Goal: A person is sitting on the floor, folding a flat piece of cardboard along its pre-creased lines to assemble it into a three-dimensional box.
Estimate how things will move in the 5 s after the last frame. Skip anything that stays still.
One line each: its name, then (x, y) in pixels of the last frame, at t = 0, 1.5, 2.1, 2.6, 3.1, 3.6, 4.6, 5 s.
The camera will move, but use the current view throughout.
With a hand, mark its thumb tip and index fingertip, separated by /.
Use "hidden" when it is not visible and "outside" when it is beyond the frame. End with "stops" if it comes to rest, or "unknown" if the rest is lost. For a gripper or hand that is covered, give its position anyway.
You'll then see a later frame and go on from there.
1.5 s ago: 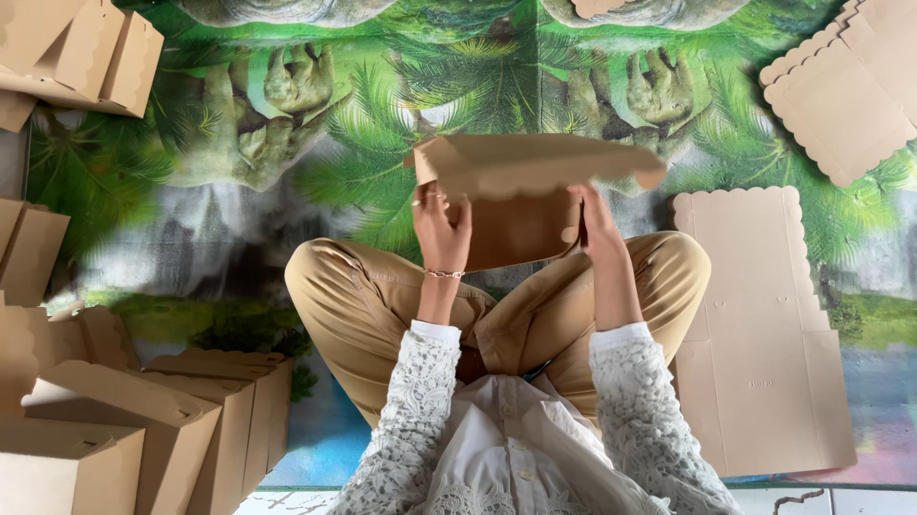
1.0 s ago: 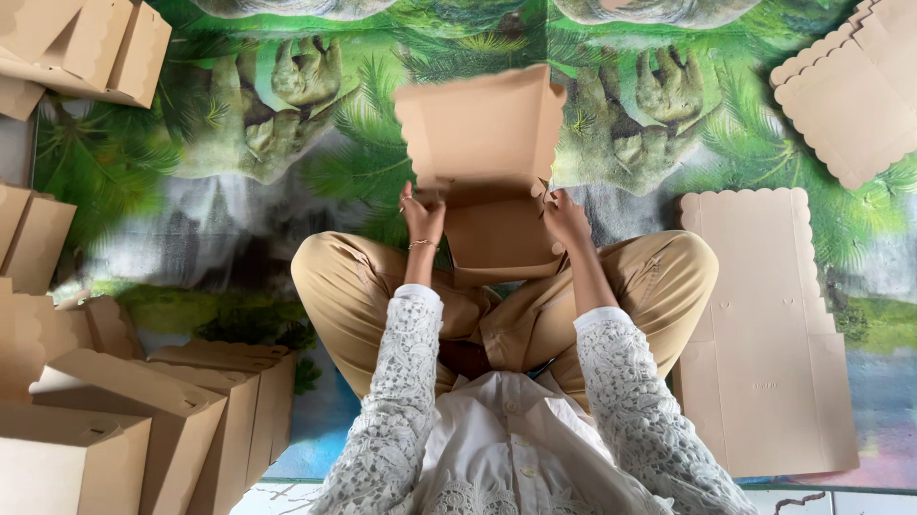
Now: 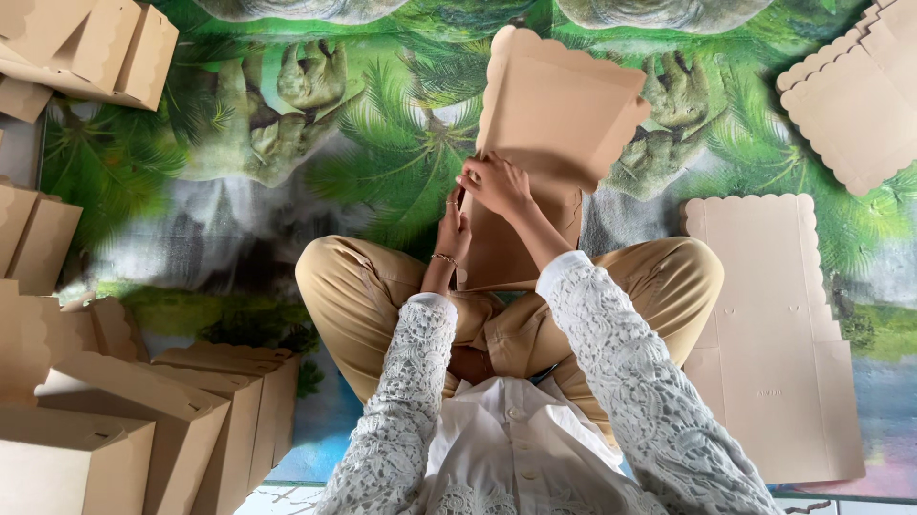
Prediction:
brown cardboard box with scalloped lid: (539, 166) (523, 196) (548, 160) (537, 213) (535, 207) (536, 200) (537, 180) (548, 169)
left hand: (465, 215)/(462, 179) (467, 202)/(468, 205) (474, 193)/(474, 187) (467, 201)/(464, 201) (455, 208)/(457, 213) (477, 197)/(468, 204) (481, 201)/(470, 191) (488, 196)/(477, 180)
right hand: (461, 179)/(465, 180) (482, 210)/(481, 202) (495, 154)/(497, 167) (479, 203)/(477, 201) (476, 207)/(477, 210) (479, 194)/(478, 198) (484, 187)/(483, 192) (490, 181)/(490, 181)

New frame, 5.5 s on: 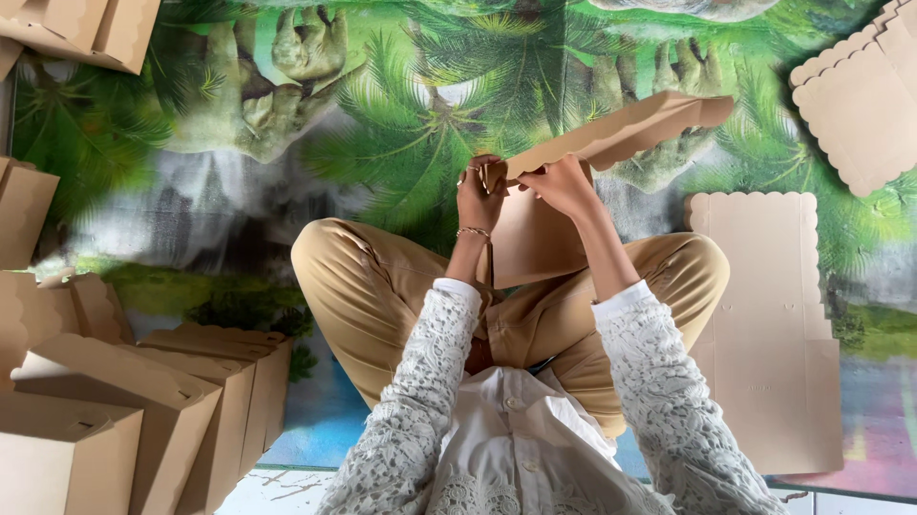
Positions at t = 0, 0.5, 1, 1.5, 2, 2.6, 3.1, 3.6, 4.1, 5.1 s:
brown cardboard box with scalloped lid: (552, 179) (537, 192) (537, 193) (538, 197) (535, 208) (536, 209) (539, 212) (539, 212) (538, 200) (540, 192)
left hand: (505, 181)/(496, 160) (519, 195)/(509, 158) (511, 195)/(505, 162) (518, 200)/(511, 164) (531, 197)/(509, 177) (518, 198)/(514, 179) (523, 201)/(519, 184) (521, 200)/(519, 182) (524, 207)/(516, 187) (526, 206)/(517, 190)
right hand: (530, 178)/(524, 161) (543, 181)/(541, 161) (537, 177)/(538, 160) (537, 178)/(538, 149) (527, 172)/(520, 165) (549, 209)/(543, 189) (553, 208)/(543, 186) (554, 213)/(543, 185) (549, 213)/(534, 182) (548, 207)/(535, 172)

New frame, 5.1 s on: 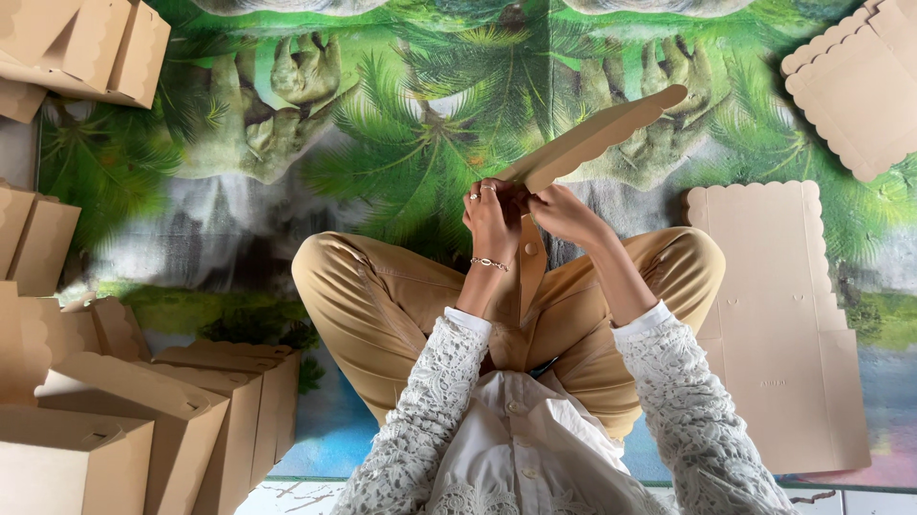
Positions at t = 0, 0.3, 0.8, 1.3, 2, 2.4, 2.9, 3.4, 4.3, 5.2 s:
brown cardboard box with scalloped lid: (530, 193) (531, 194) (532, 193) (533, 192) (530, 191) (528, 190) (529, 191) (517, 191) (524, 184) (507, 199)
left hand: (516, 208)/(506, 193) (514, 206)/(501, 192) (518, 212)/(509, 193) (526, 211)/(505, 189) (515, 204)/(504, 191) (515, 203)/(506, 190) (518, 199)/(506, 185) (541, 254)/(551, 254) (501, 254)/(498, 214) (508, 225)/(503, 223)
right hand: (539, 208)/(525, 175) (550, 212)/(536, 184) (540, 213)/(527, 191) (540, 208)/(523, 181) (530, 202)/(511, 174) (537, 210)/(517, 197) (533, 204)/(519, 186) (520, 201)/(522, 187) (532, 214)/(520, 199) (511, 225)/(527, 213)

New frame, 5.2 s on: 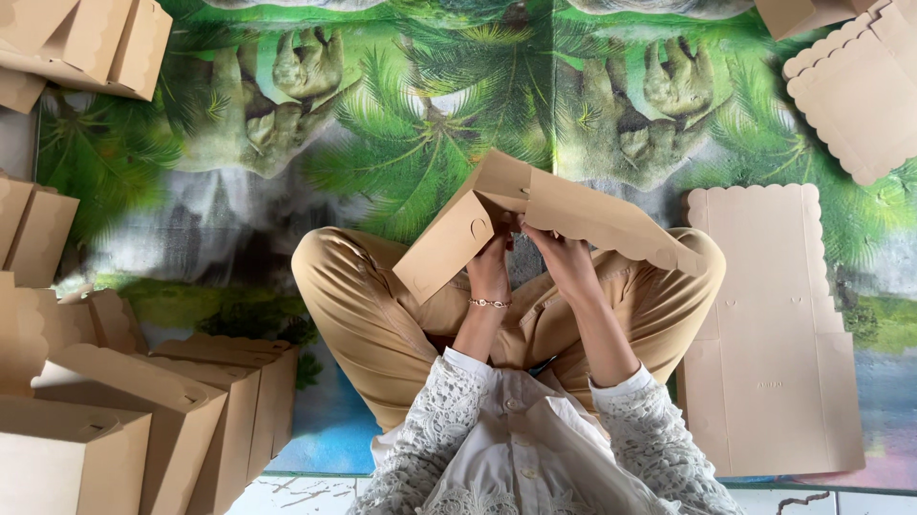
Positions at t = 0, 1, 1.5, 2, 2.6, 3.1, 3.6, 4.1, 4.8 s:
brown cardboard box with scalloped lid: (509, 197) (512, 196) (512, 196) (513, 195) (504, 201) (576, 131) (531, 160) (509, 170) (516, 170)
left hand: (509, 224)/(504, 222) (503, 216)/(500, 214) (503, 220)/(499, 217) (504, 213)/(505, 214) (531, 240)/(529, 230) (503, 204)/(485, 178) (437, 186)/(430, 173) (449, 186)/(443, 175) (455, 188)/(449, 197)
right hand: (513, 223)/(529, 212) (513, 223)/(535, 183) (513, 217)/(525, 188) (512, 217)/(521, 194) (525, 197)/(524, 199) (512, 169)/(528, 192) (488, 193)/(487, 181) (448, 186)/(457, 187) (458, 196)/(462, 195)

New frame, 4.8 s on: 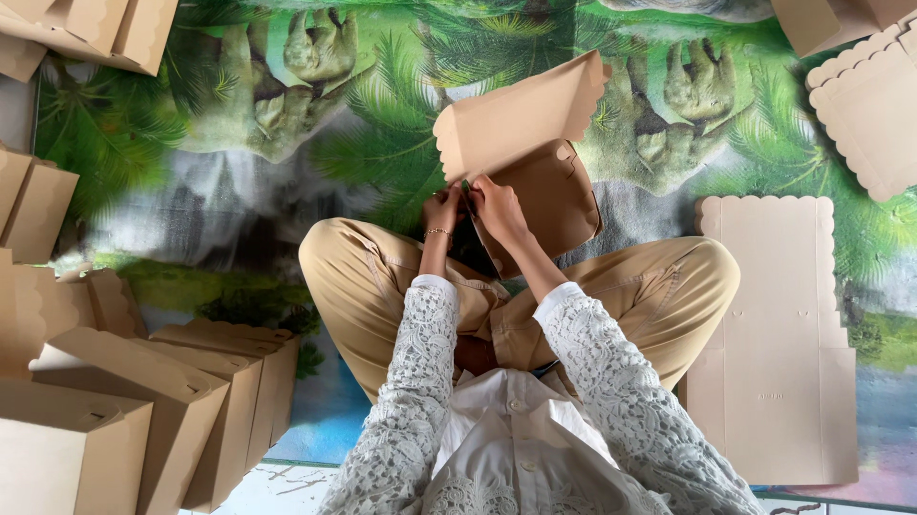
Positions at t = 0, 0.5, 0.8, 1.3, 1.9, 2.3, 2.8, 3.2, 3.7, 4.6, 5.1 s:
brown cardboard box with scalloped lid: (530, 169) (537, 171) (538, 171) (544, 170) (548, 176) (549, 179) stops
left hand: (467, 184)/(460, 193) (470, 197)/(462, 193) (474, 198)/(465, 203) (475, 197)/(471, 208) (477, 197)/(472, 208) (478, 199)/(474, 211) (480, 202)/(477, 211) (479, 198)/(473, 205) (480, 201)/(477, 211) (479, 189)/(475, 199) (478, 189)/(468, 197)
right hand: (471, 193)/(475, 192) (478, 194)/(478, 194) (479, 196)/(478, 195) (486, 196)/(482, 192) (491, 193)/(490, 193) (490, 197)/(486, 201) (490, 196)/(491, 209) (493, 196)/(490, 198) (492, 203)/(492, 206) (490, 188)/(489, 190) (488, 192)/(489, 193)

